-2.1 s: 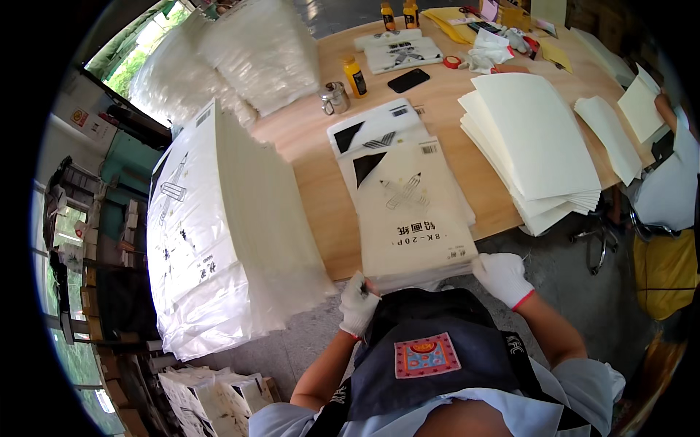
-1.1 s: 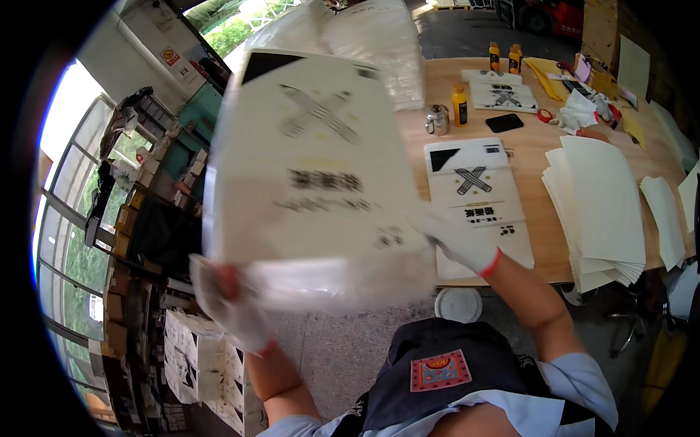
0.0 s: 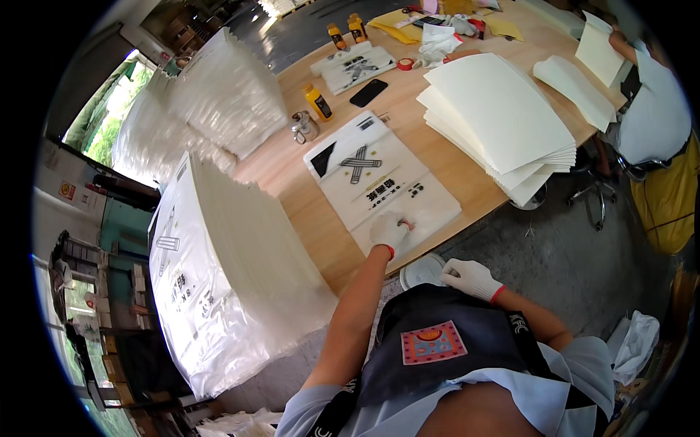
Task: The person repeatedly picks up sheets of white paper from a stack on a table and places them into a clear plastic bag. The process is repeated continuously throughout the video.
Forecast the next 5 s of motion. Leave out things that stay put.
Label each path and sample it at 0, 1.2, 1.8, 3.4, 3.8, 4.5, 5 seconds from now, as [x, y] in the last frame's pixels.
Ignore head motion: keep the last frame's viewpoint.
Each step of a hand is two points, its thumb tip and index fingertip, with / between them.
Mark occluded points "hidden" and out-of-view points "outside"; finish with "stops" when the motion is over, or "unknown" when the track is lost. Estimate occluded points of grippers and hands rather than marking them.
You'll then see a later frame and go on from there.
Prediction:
clear printed plastic bag: [380, 188] [375, 197] [388, 195] [365, 213] [385, 172] [390, 230] [394, 234]
white paper sheets: [501, 111] [501, 111] [501, 113] [476, 239] [408, 185] [402, 248] [397, 234]
left hand: [409, 227]/[405, 224] [416, 191]/[420, 171] [433, 204]/[435, 196] [443, 259]/[436, 216] [451, 222]/[462, 205] [374, 304]/[369, 305] [382, 301]/[375, 305]
right hand: [445, 278]/[449, 275] [422, 203]/[421, 198] [505, 180]/[500, 170] [472, 234]/[477, 232] [408, 226]/[401, 209] [468, 257]/[474, 256] [468, 271]/[480, 275]

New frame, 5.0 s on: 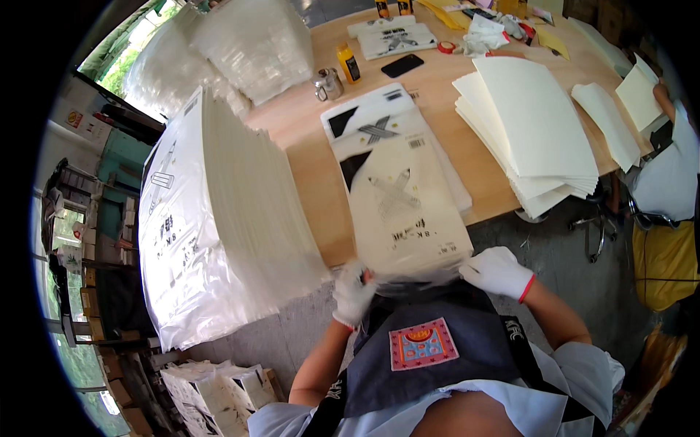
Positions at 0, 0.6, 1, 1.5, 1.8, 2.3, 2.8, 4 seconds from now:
clear printed plastic bag: [402, 213] [398, 212] [396, 207] [153, 215] [174, 217] [171, 211] stops
white paper sheets: [405, 213] [398, 204] [395, 200] [148, 190] [173, 201] stops
clear printed plastic bag: [372, 117] [372, 117] [372, 117] [372, 117] [372, 117] [372, 117] [400, 161] [416, 173]
left hand: [372, 278]/[364, 280] [346, 300]/[345, 295] [369, 244]/[366, 249] [113, 316]/[108, 305] [201, 320]/[193, 312] [411, 213]/[405, 209] [405, 182]/[403, 193] [445, 201]/[449, 192]
right hand: [466, 268]/[476, 275] [448, 248]/[443, 254] [457, 239]/[449, 241] [228, 183]/[249, 200] [253, 251]/[275, 231] [431, 269]/[436, 271] [430, 208]/[428, 214] [523, 177]/[523, 169]

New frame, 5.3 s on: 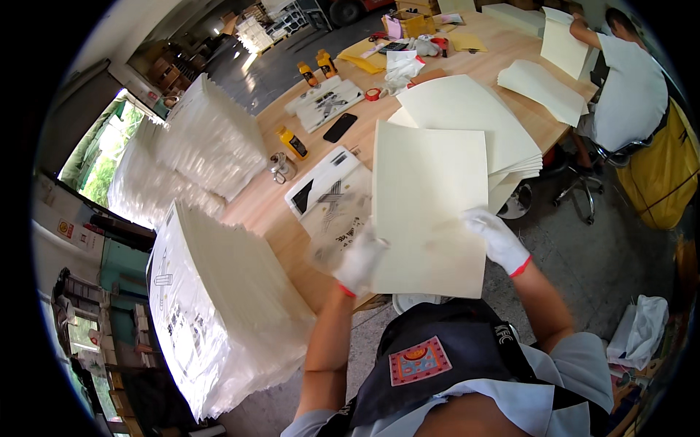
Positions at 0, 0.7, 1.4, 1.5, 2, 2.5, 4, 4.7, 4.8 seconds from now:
clear printed plastic bag: [341, 224] [293, 272] [329, 232] [330, 237] [361, 246] [376, 270] [206, 308] [174, 308] [174, 308]
white paper sheets: [429, 210] [407, 265] [357, 240] [372, 249] [385, 271] [380, 268] [206, 293] [174, 302] [174, 302]
left hand: [397, 244]/[394, 223] [380, 277]/[371, 237] [390, 253]/[400, 239] [380, 257]/[386, 246] [354, 301]/[348, 302] [382, 346]/[377, 345] [219, 397]/[211, 403] [363, 317]/[358, 310] [379, 272]/[373, 266]
right hand: [473, 221]/[462, 215] [436, 270]/[445, 259] [385, 265]/[377, 244] [398, 274]/[390, 251] [434, 251]/[439, 249] [459, 311]/[463, 307] [306, 260]/[297, 260] [380, 310]/[381, 304] [411, 301]/[413, 295]

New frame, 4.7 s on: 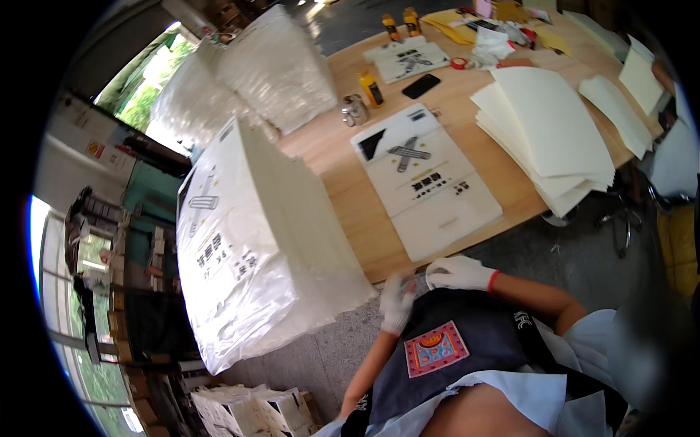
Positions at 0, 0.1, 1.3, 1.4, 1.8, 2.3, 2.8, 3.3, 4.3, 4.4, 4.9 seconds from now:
clear printed plastic bag: [427, 181] [427, 181] [431, 176] [444, 181] [427, 182] [427, 175] [409, 174] [436, 196] [417, 199] [426, 204] [448, 243]
white paper sheets: [553, 122] [553, 122] [553, 122] [553, 122] [553, 122] [557, 120] [508, 196] [504, 182] [435, 224] [440, 225] [447, 236]
left hand: [408, 283]/[404, 274] [438, 239]/[432, 231] [455, 181]/[461, 171] [491, 221]/[504, 209] [451, 209]/[454, 203] [490, 200]/[493, 193] [469, 196]/[476, 193] [445, 184]/[435, 152] [463, 250]/[469, 236] [458, 267]/[462, 255] [427, 331]/[419, 330]
right hand: [431, 279]/[431, 274] [462, 277]/[463, 272] [445, 196]/[444, 193] [440, 201]/[438, 196] [519, 195]/[514, 186] [548, 170]/[548, 167] [560, 217]/[560, 205] [529, 227]/[535, 223] [487, 236]/[486, 215] [494, 222]/[496, 211] [510, 302]/[515, 302]

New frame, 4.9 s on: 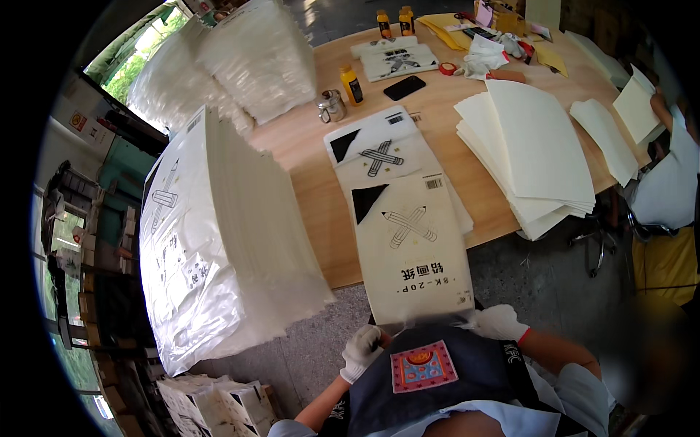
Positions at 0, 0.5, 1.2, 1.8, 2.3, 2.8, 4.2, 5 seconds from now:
clear printed plastic bag: [413, 253] [402, 233] [398, 231] [367, 231] [173, 245] [175, 235] stops
white paper sheets: [413, 247] [402, 225] [399, 219] [362, 221] [170, 225] stops
clear printed plastic bag: [385, 155] [385, 155] [385, 155] [385, 155] [385, 155] [385, 155] [440, 212] [439, 201]
left hand: [385, 340]/[378, 339] [353, 289]/[348, 291] [433, 327]/[431, 326] [364, 293]/[354, 295] [167, 332]/[164, 324] [411, 251]/[405, 241] [466, 257]/[478, 248] [480, 204]/[484, 194]
right hand: [473, 318]/[479, 318] [468, 261]/[465, 274] [447, 257]/[440, 262] [422, 264]/[407, 258] [224, 250]/[255, 241] [421, 294]/[430, 288] [424, 221]/[422, 216] [523, 192]/[527, 193]

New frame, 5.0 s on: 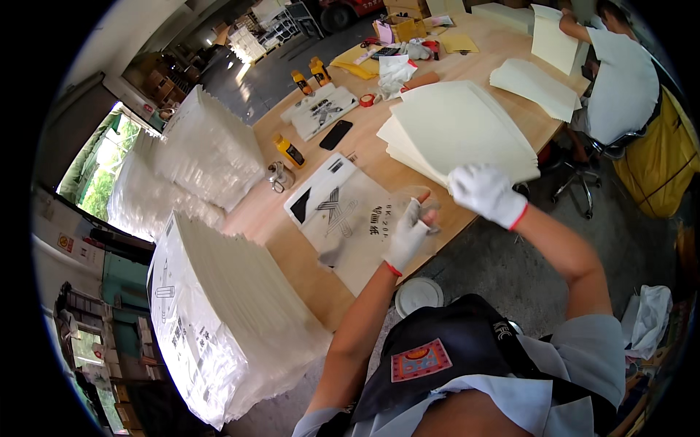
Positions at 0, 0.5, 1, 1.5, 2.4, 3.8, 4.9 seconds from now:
clear printed plastic bag: [370, 224] [349, 241] [338, 241] [346, 225] [374, 251] [368, 264] [189, 313]
white paper sheets: [468, 133] [434, 214] [392, 236] [386, 250] [391, 267] [367, 254] [186, 304]
left hand: [427, 209]/[429, 199] [407, 248]/[407, 237] [293, 231]/[291, 209] [408, 280]/[417, 269] [363, 323]/[360, 323] [348, 312]/[353, 316] [333, 351]/[328, 346]
right hand: [457, 182]/[461, 181] [462, 232]/[454, 224] [456, 255]/[464, 248] [405, 243]/[400, 246] [451, 271]/[455, 268] [451, 278]/[449, 280] [351, 315]/[356, 317]

